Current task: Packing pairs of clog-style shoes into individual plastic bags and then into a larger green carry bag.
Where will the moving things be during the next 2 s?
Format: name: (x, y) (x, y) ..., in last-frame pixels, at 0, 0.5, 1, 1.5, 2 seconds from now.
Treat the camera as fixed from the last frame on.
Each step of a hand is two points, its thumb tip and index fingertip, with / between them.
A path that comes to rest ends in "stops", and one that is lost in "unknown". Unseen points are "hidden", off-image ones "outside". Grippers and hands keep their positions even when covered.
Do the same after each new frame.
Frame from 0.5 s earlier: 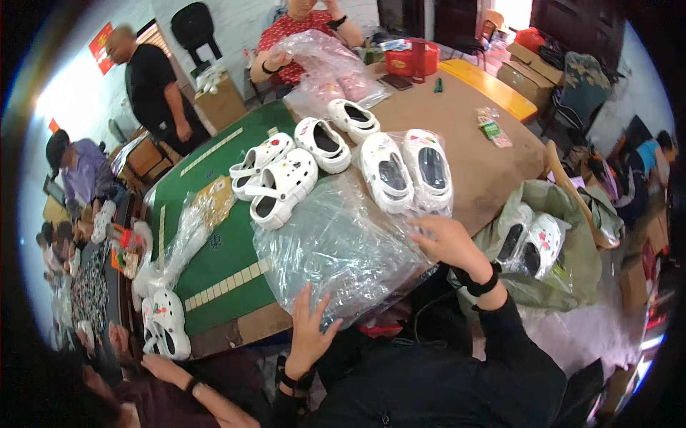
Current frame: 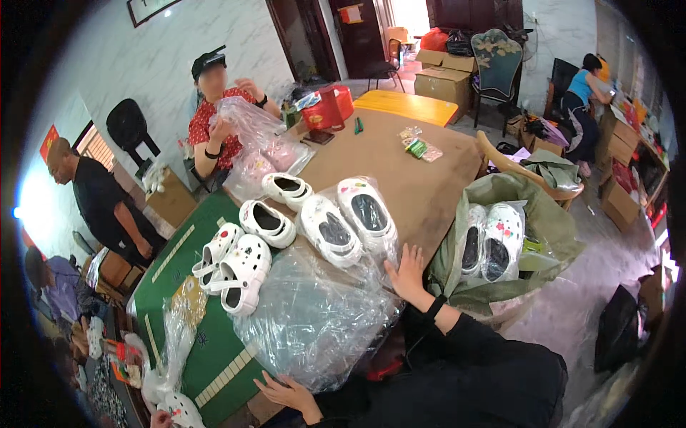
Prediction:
bagged pair of white clogs: (349, 223) (349, 223) (354, 221) (416, 219) (527, 232)
left hand: (278, 375)/(262, 373) (287, 378)/(281, 372) (317, 355)/(314, 344) (433, 300)/(424, 283) (439, 284)/(435, 275)
right hand: (386, 263)/(407, 244) (381, 255)/(394, 236) (385, 207)/(384, 204) (452, 211)/(447, 208) (551, 264)/(549, 257)

